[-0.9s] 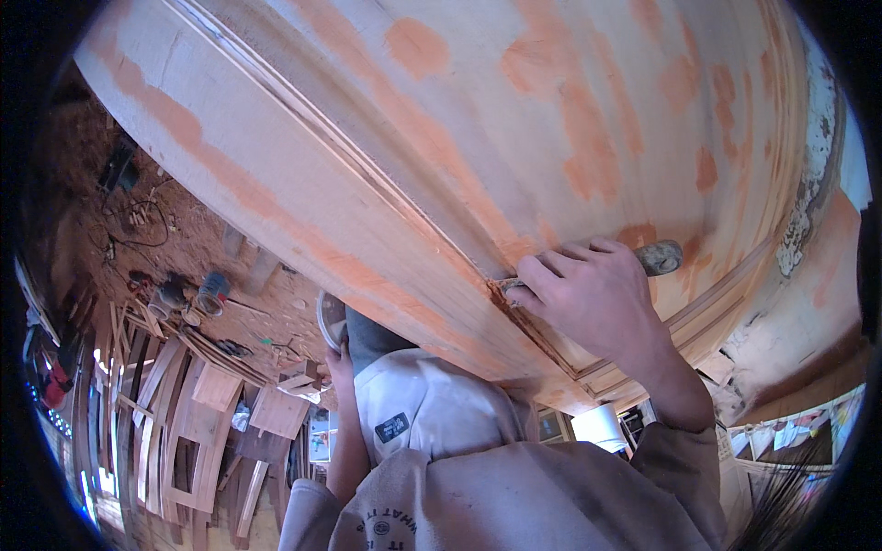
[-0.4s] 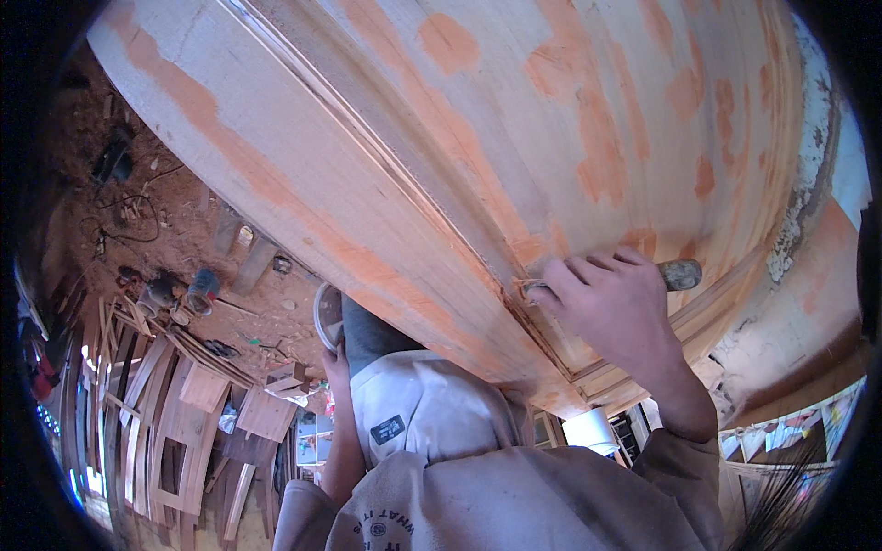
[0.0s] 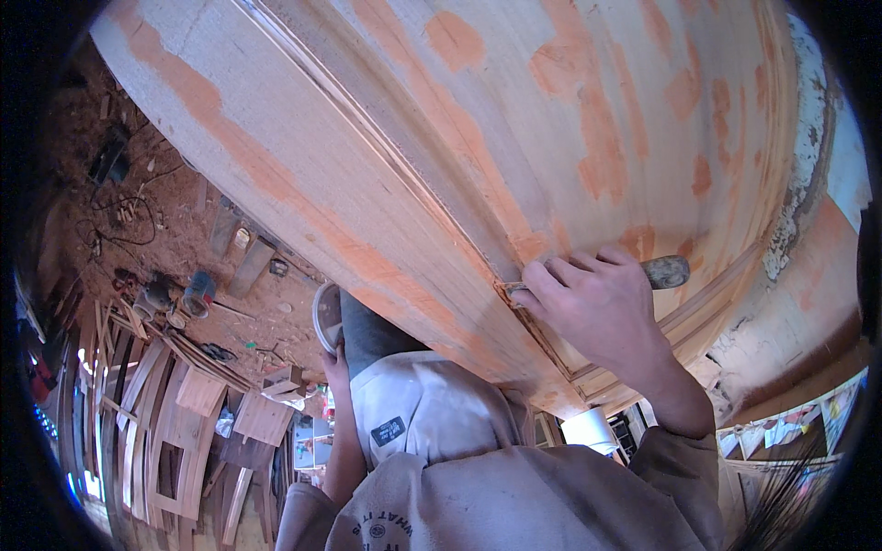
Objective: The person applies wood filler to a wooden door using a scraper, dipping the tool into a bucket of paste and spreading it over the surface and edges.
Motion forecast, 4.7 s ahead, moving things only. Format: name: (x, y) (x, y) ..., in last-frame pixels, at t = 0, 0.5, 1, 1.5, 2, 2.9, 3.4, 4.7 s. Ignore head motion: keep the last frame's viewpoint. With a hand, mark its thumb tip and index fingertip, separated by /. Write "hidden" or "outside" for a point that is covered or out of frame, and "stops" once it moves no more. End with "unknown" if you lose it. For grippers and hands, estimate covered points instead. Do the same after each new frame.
scraper with worn gray handle: (599, 278) (586, 252) (588, 227) (580, 226) (569, 211) (583, 246) (604, 260) (560, 383)
small round filler container: (328, 317) (329, 318) (330, 317) (330, 314) (331, 315) (331, 315) (329, 315) (266, 314)
left hand: (341, 342)/(341, 337) (339, 344)/(339, 337) (339, 343)/(339, 340) (340, 341)/(340, 335) (341, 343)/(341, 335) (341, 344)/(338, 336) (341, 342)/(341, 335) (274, 318)/(274, 309)
right hand: (527, 297)/(547, 285) (514, 274)/(545, 261) (520, 256)/(549, 236) (506, 260)/(535, 239) (496, 244)/(526, 221) (518, 275)/(544, 256) (542, 290)/(571, 270) (562, 392)/(553, 368)

